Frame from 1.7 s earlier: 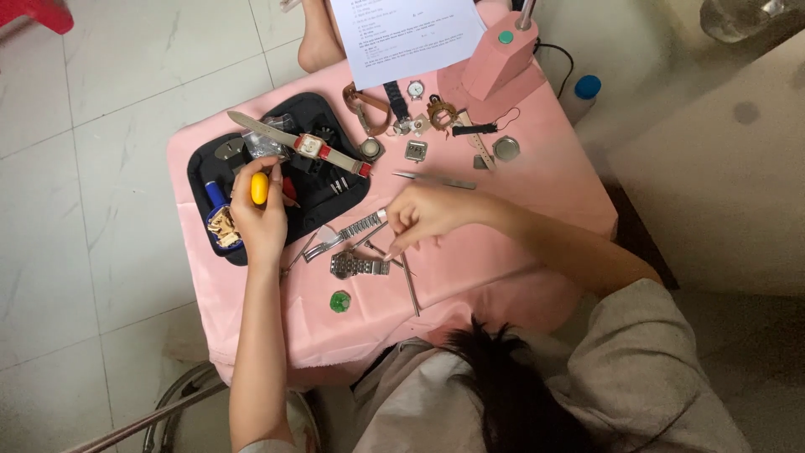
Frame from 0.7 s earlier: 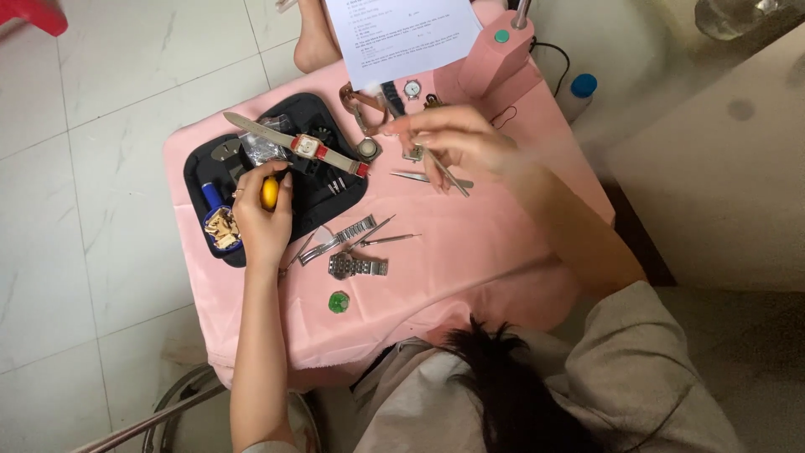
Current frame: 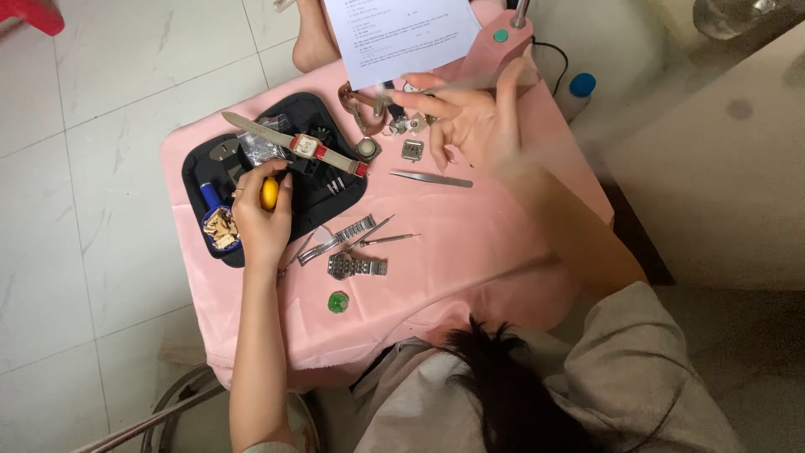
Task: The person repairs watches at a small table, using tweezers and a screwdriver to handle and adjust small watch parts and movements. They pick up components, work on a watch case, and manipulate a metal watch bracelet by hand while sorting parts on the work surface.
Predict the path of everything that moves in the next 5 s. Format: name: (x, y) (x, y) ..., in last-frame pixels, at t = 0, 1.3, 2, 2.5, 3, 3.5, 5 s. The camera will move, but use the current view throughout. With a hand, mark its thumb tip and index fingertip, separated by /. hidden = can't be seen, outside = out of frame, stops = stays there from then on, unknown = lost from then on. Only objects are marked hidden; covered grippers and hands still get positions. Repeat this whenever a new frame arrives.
small metal watchmaker's hammer: (440, 88) (414, 71) (407, 66) (416, 87) (372, 129) (388, 95) (432, 111)
right hand: (523, 68)/(407, 80) (485, 122)/(405, 76) (513, 78)/(416, 56) (513, 75)/(404, 69) (471, 116)/(385, 110) (472, 137)/(381, 101) (393, 171)/(388, 100)

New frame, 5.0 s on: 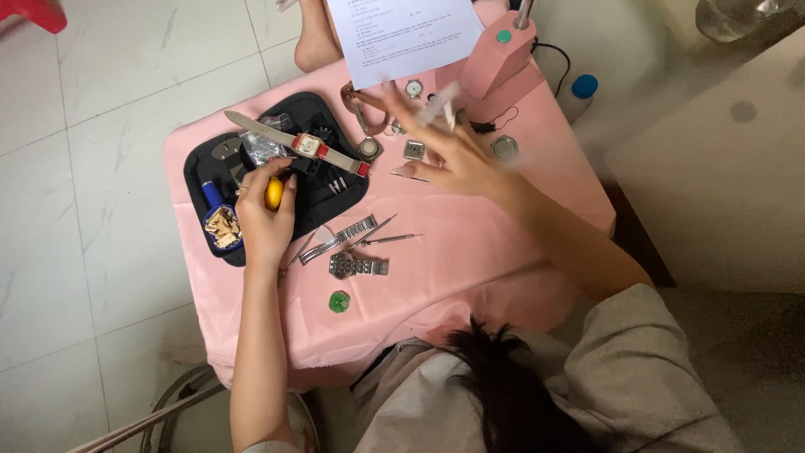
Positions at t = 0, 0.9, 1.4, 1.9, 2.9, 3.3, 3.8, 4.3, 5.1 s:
small metal watchmaker's hammer: (434, 111) (433, 104) (391, 159) (433, 135) (411, 137) (423, 133) (458, 124) (492, 116) (348, 163)
yellow-handled case opener: (274, 193) (274, 194) (275, 193) (275, 192) (275, 194) (276, 194) (275, 195) (278, 194) (296, 195)
small rounded silver watch case: (399, 126) (399, 126) (399, 126) (399, 126) (399, 126) (399, 126) (390, 144) stops
left hand: (293, 183)/(288, 162) (293, 183)/(290, 162) (294, 184)/(290, 161) (293, 184)/(289, 161) (294, 186)/(289, 162) (294, 185)/(289, 162) (294, 186)/(289, 162) (299, 185)/(290, 161) (301, 177)/(209, 142)
right hand: (395, 170)/(390, 99) (391, 178)/(376, 128) (401, 172)/(386, 111) (440, 146)/(382, 106) (397, 173)/(391, 102) (414, 161)/(401, 124) (426, 140)/(408, 83) (395, 162)/(392, 140) (378, 211)/(408, 202)

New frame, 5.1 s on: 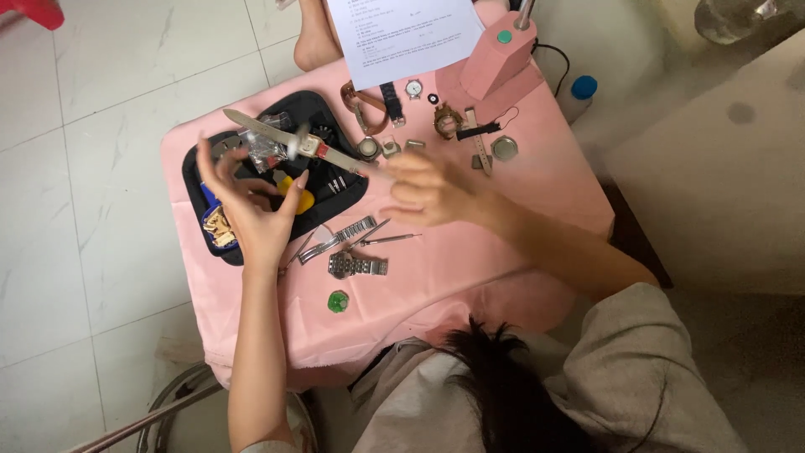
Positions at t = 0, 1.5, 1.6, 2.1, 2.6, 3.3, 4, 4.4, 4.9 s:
small metal watchmaker's hammer: (348, 162) (299, 172) stops
small round watch movement: hidden (429, 168) (429, 171) (433, 162) (428, 177) (408, 152) stops
left hand: (301, 177)/(209, 141) (252, 161)/(255, 167) stops
right hand: (378, 211)/(408, 201) (437, 182)/(427, 149) (438, 186)/(426, 155) (440, 173)/(436, 154) (438, 184)/(433, 168) (419, 165)/(420, 155) (412, 162)/(418, 154) (413, 143)/(418, 144) (403, 169)/(411, 159)

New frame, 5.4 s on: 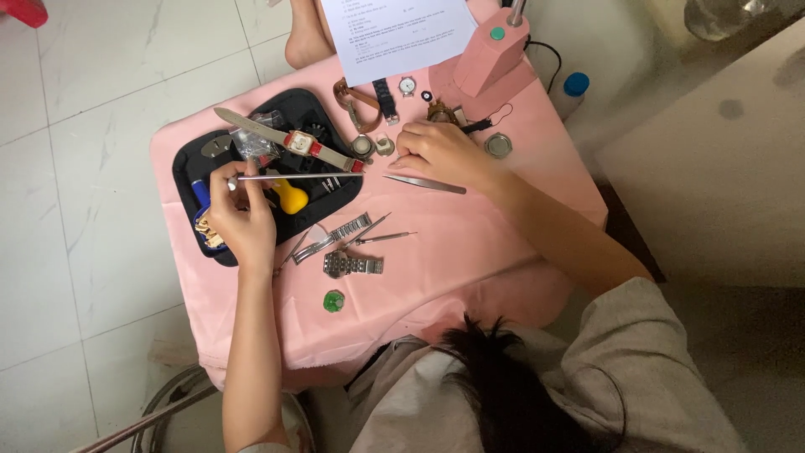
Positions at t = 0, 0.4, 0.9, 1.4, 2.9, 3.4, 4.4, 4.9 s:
right hand: (395, 166)/(412, 157) (401, 144)/(413, 139) (394, 162)/(402, 145) (390, 162)/(401, 149) (368, 171)/(375, 163) (372, 173)/(374, 166) (388, 146)/(396, 139) (395, 141)/(405, 139)

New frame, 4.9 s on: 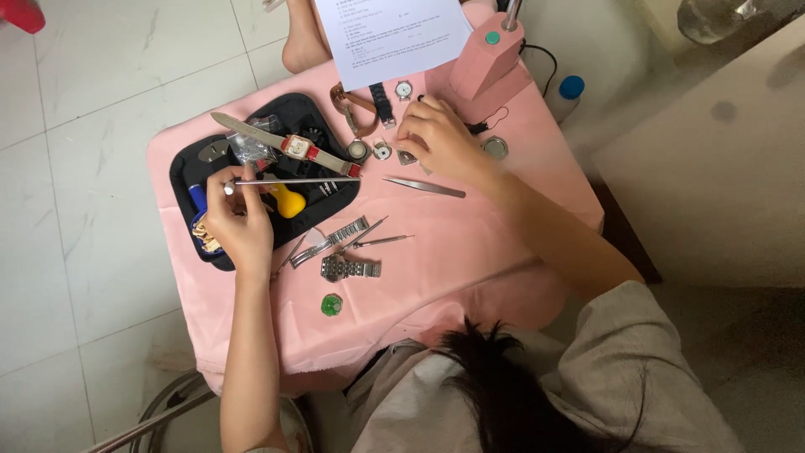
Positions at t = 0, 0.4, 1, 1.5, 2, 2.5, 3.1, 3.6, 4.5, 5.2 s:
small metal watchmaker's hammer: (293, 181) (294, 180) (294, 182) (293, 181) (294, 181) (293, 181) (313, 182) (353, 183) (370, 255) (375, 249)
left hand: (247, 167)/(249, 171) (248, 166)/(249, 170) (247, 167)/(249, 170) (247, 167)/(249, 170) (247, 167)/(249, 171) (249, 167)/(249, 170) (272, 172)/(272, 180) (309, 196)/(310, 203) (349, 246)/(348, 228) (349, 251)/(349, 233)
right hand: (394, 145)/(404, 143) (400, 137)/(413, 142) (397, 142)/(407, 146) (399, 137)/(406, 140) (400, 136)/(410, 141) (395, 146)/(407, 146) (386, 153)/(386, 154) (382, 173)/(374, 157) (364, 256)/(363, 242) (371, 255)/(369, 243)

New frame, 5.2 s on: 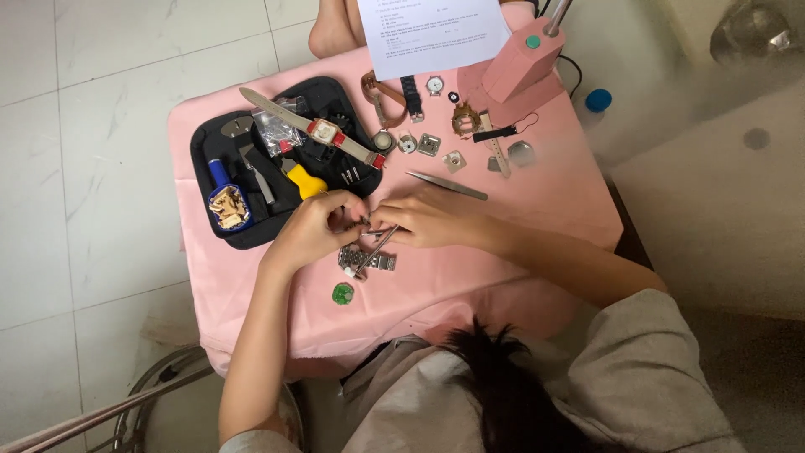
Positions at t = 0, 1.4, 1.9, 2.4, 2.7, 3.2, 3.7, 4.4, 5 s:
small metal watchmaker's hammer: (386, 237) (383, 188) (387, 188) (383, 199) (380, 206) (377, 217) (377, 217) (377, 213) (377, 209)
flat silver watch bracelet: (355, 226) (372, 221) (374, 221) (375, 219) (374, 219) hidden hidden hidden hidden
left hand: (359, 236)/(360, 218) (367, 234)/(367, 215) (369, 239)/(364, 223) (369, 230)/(377, 216) (370, 228)/(375, 216) (366, 231)/(373, 212) (366, 231)/(374, 210) (370, 227)/(374, 204) (366, 223)/(376, 213)
right hand: (382, 242)/(380, 230) (392, 190)/(375, 159) (382, 192)/(378, 163) (383, 196)/(376, 183) (382, 201)/(376, 191) (380, 209)/(367, 202) stops

